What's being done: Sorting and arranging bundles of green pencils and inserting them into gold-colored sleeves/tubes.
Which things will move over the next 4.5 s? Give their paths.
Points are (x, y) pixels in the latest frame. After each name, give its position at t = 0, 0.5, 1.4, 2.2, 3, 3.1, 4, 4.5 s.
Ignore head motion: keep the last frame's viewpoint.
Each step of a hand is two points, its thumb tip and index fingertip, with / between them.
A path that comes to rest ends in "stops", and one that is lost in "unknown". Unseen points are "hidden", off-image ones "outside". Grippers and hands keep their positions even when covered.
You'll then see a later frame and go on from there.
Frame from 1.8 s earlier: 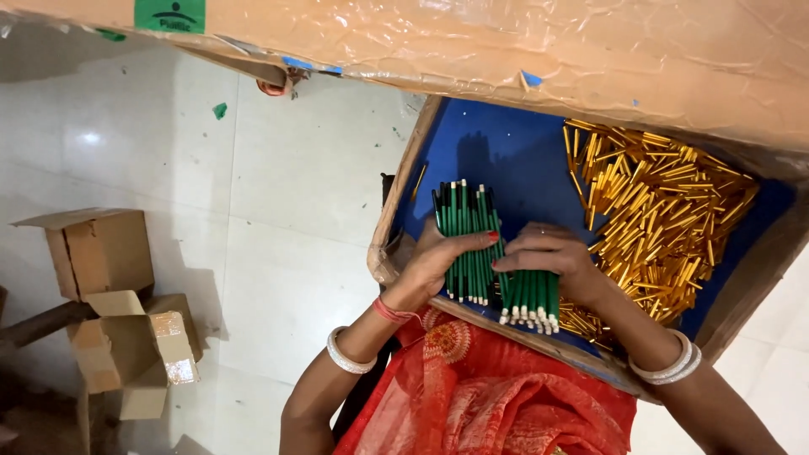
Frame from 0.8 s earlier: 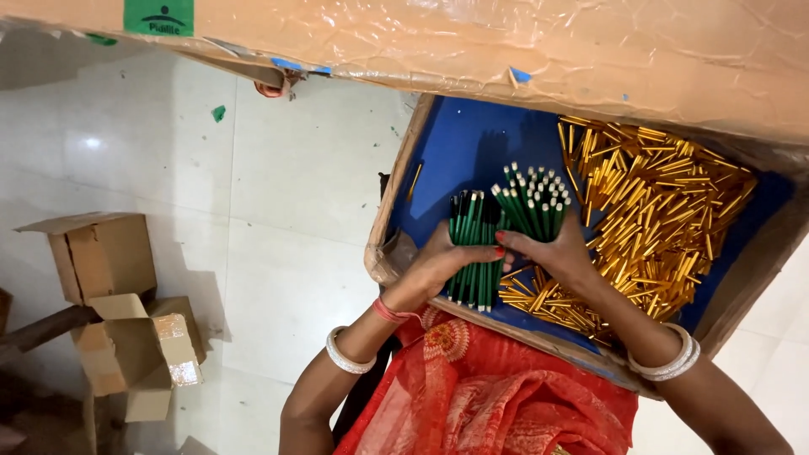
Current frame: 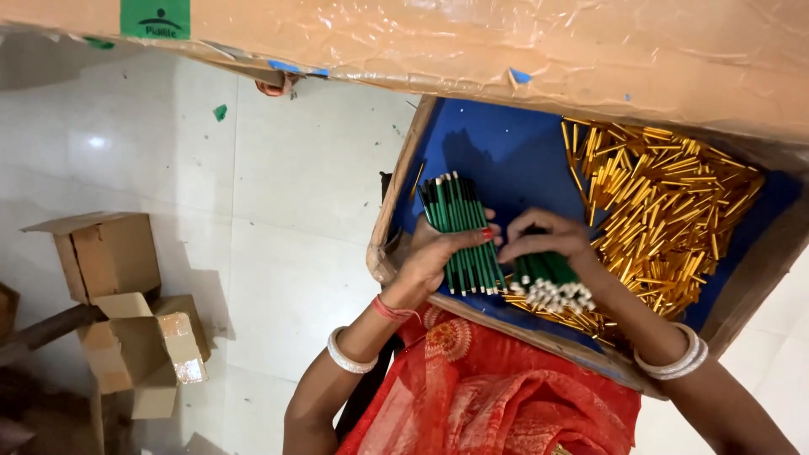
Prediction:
small bundle of green pencils: (461, 234) (463, 232) (463, 235) (472, 238) (476, 246) (473, 245) (464, 233) (463, 235)
large bundle of green pencils: (547, 273) (538, 265) (533, 268) (575, 207) (542, 211) (545, 211) (553, 265) (520, 296)
left hand: (485, 235)/(486, 211) (478, 229)/(486, 217) (486, 233)/(485, 216) (495, 246)/(498, 226) (506, 254)/(513, 246) (500, 248)/(507, 239) (490, 239)/(492, 220) (491, 238)/(490, 220)
right hand: (510, 261)/(502, 256) (503, 262)/(493, 245) (506, 261)/(491, 250) (519, 219)/(533, 206) (502, 233)/(511, 223) (507, 232)/(516, 210) (524, 259)/(515, 245) (503, 277)/(501, 267)

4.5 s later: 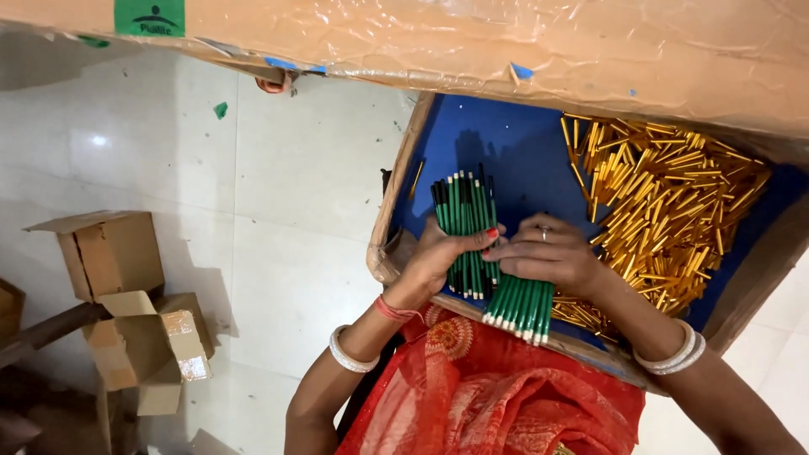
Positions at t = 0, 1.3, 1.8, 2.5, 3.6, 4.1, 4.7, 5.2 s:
small bundle of green pencils: (465, 234) (479, 243) (471, 232) (468, 230) (479, 232) (467, 225) (454, 219) (456, 222)
large bundle of green pencils: (523, 294) (560, 197) (591, 200) (527, 294) (610, 205) (608, 199) (706, 244) (583, 215)
left hand: (493, 236)/(492, 219) (506, 260)/(507, 234) (493, 231)/(508, 227) (494, 239)/(495, 220) (498, 233)/(512, 224) (489, 228)/(496, 218) (475, 211)/(480, 203) (471, 211)/(483, 203)
right hand: (506, 276)/(504, 266) (508, 229)/(525, 197) (539, 219)/(543, 199) (514, 277)/(505, 265) (556, 219)/(564, 205) (546, 216)/(568, 174) (615, 237)/(654, 219) (526, 221)/(542, 207)

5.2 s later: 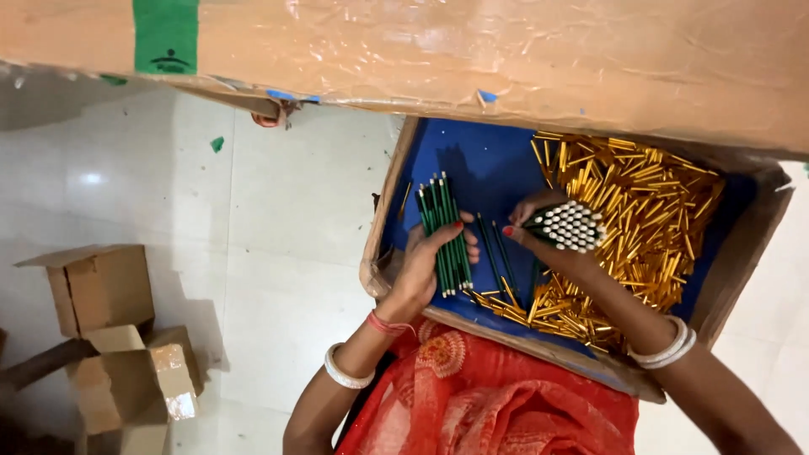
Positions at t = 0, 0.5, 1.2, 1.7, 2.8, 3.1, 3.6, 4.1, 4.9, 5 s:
small bundle of green pencils: (444, 235) (436, 231) (402, 227) (355, 218) (366, 214) (373, 215) (368, 218) (350, 211) (436, 231) (437, 231)
large bundle of green pencils: (562, 226) (628, 204) (469, 237) (459, 226) (564, 211) (541, 242) (479, 203) (436, 250) (549, 245) (530, 281)
left hand: (458, 224)/(469, 217) (450, 222)/(459, 212) (439, 216)/(439, 210) (386, 201)/(388, 193) (398, 200)/(398, 191) (399, 197)/(401, 189) (387, 191)/(392, 191) (346, 186)/(357, 176) (445, 219)/(457, 199) (450, 221)/(458, 199)
right hand: (510, 233)/(524, 220) (558, 218)/(584, 187) (477, 258)/(485, 234) (451, 260)/(479, 232) (503, 225)/(512, 204) (480, 234)/(494, 206) (459, 220)/(464, 191) (459, 266)/(461, 255) (495, 242)/(498, 228) (492, 262)/(495, 250)

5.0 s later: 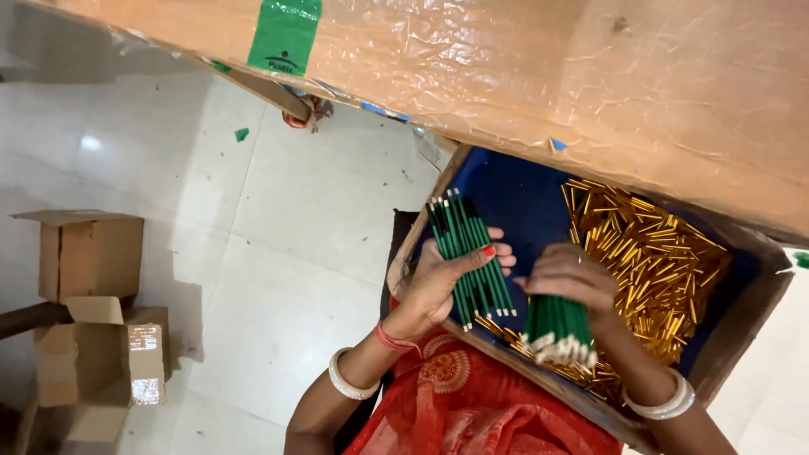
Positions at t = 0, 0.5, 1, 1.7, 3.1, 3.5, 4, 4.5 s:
small bundle of green pencils: (469, 258) (478, 261) (477, 265) (609, 160) outside stops
large bundle of green pencils: (557, 318) (514, 327) (522, 332) (653, 258) outside outside outside outside
left hand: (489, 252)/(496, 232) (505, 268)/(509, 248) (506, 270)/(511, 254) (652, 175)/(660, 135) unknown
right hand: (522, 295)/(527, 285) (505, 294)/(496, 295) (506, 304)/(501, 305) (582, 285)/(605, 242) outside outside outside outside

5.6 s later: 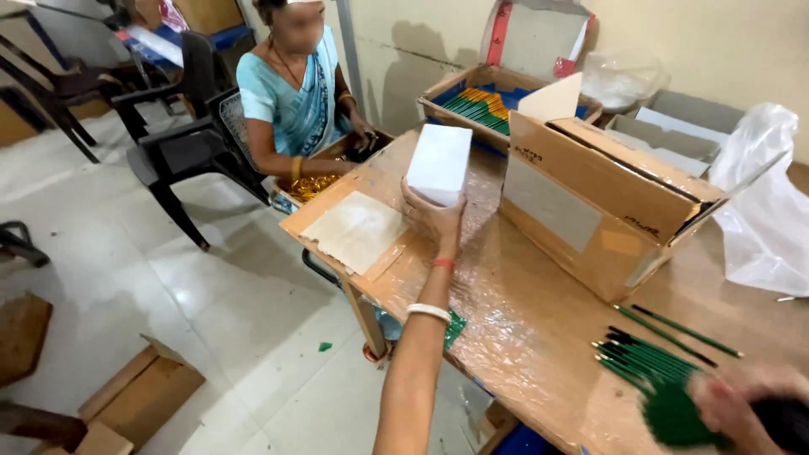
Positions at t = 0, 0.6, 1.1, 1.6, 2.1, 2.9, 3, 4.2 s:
large bundle of green pencils: hidden (461, 147) (445, 163) (443, 166) (445, 162) (455, 92) (446, 86) (373, 201)
white box: (439, 166) (369, 155) (368, 155) (368, 158) (369, 156) (427, 173) (436, 174) (442, 185)
left hand: (462, 193)/(397, 180) (386, 205)/(373, 218) (383, 204)/(370, 220) (381, 207)/(370, 223) (381, 205)/(368, 221) (453, 203)/(399, 193) (466, 208)/(408, 188) (518, 364)/(507, 340)

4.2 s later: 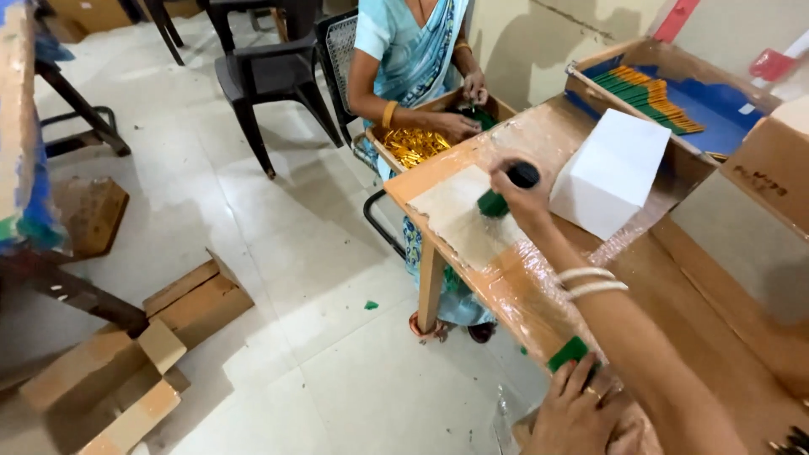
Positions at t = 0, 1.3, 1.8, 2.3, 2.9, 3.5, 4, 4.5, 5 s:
large bundle of green pencils: (508, 188) (544, 240) (699, 437) outside outside outside outside outside outside
left hand: (632, 431)/(624, 398) (617, 413)/(610, 386) outside outside outside outside outside outside outside
right hand: (492, 172)/(495, 173) (528, 215)/(542, 214) (706, 403)/(722, 396) outside outside outside outside outside outside

